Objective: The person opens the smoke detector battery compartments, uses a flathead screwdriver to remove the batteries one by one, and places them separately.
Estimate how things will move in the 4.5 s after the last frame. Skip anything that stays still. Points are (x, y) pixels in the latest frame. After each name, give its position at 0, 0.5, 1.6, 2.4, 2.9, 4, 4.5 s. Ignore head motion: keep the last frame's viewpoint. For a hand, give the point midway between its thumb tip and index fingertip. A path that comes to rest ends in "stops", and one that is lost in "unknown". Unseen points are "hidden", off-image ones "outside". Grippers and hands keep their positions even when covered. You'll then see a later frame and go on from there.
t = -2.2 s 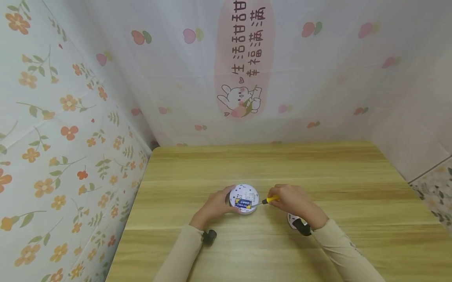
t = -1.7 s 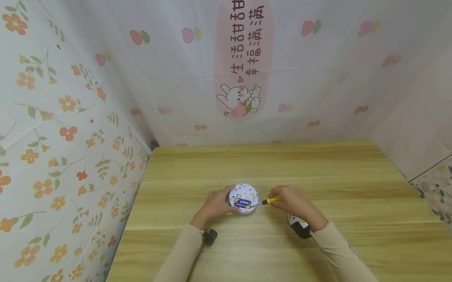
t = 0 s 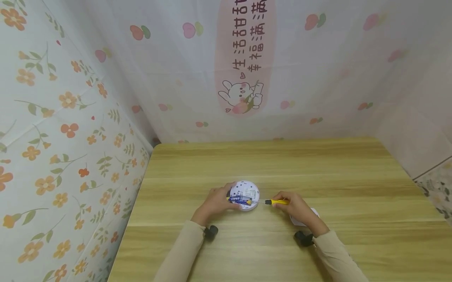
yellow-handled flathead screwdriver: (271, 202) (274, 203) (287, 195) (291, 195) (291, 197) (296, 201) (296, 201)
right hand: (276, 205) (276, 205) (291, 195) (295, 196) (295, 197) (289, 187) (272, 187)

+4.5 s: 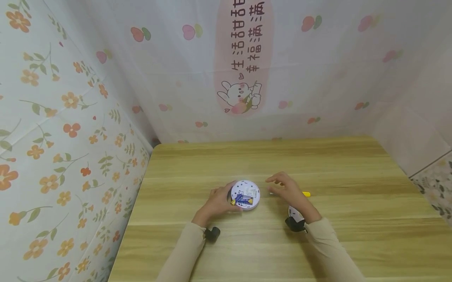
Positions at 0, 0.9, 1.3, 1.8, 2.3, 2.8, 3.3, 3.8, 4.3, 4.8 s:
blue and yellow battery: (239, 200) (239, 200) (239, 200) (238, 198) (238, 198) (238, 197) (248, 191) (259, 191) (272, 194) (279, 198)
right hand: (271, 185) (250, 194) (246, 197) (242, 198) (240, 199) (240, 199) (251, 194) (263, 193) (274, 197) (282, 200)

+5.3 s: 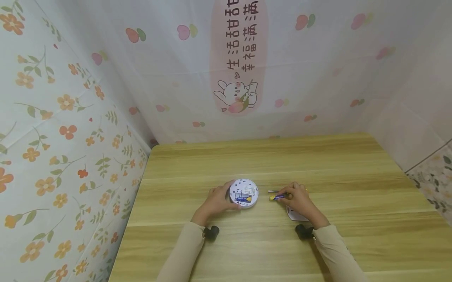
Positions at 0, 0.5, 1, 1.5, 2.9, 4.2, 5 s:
blue and yellow battery: (244, 200) (244, 200) (244, 200) (244, 200) (245, 199) (268, 197) (276, 206)
right hand: (281, 200) (281, 201) (281, 196) (268, 191) (252, 200) (276, 198) (284, 206)

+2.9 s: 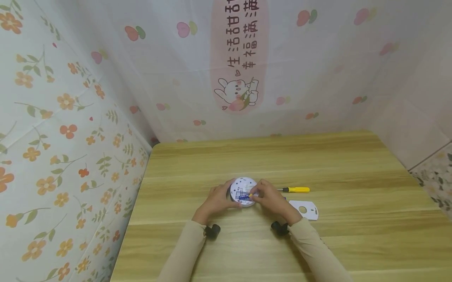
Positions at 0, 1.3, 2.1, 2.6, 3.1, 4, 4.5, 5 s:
blue and yellow battery: (246, 197) (270, 196) (278, 205) stops
right hand: (254, 198) (277, 196) (286, 205) (288, 208) (292, 205) (299, 212) (298, 212) (299, 207)

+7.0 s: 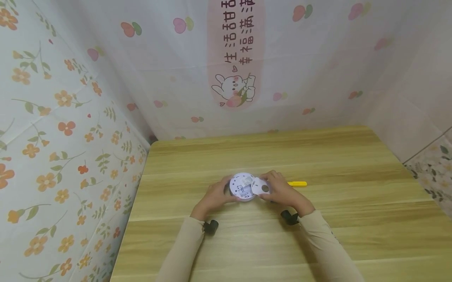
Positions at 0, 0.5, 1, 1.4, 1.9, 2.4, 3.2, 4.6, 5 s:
white cover plate with a hole: (263, 187) (261, 187) (250, 186) (243, 186) stops
right hand: (263, 188) (261, 188) (250, 188) (242, 188) (240, 187) (240, 187) (250, 185) stops

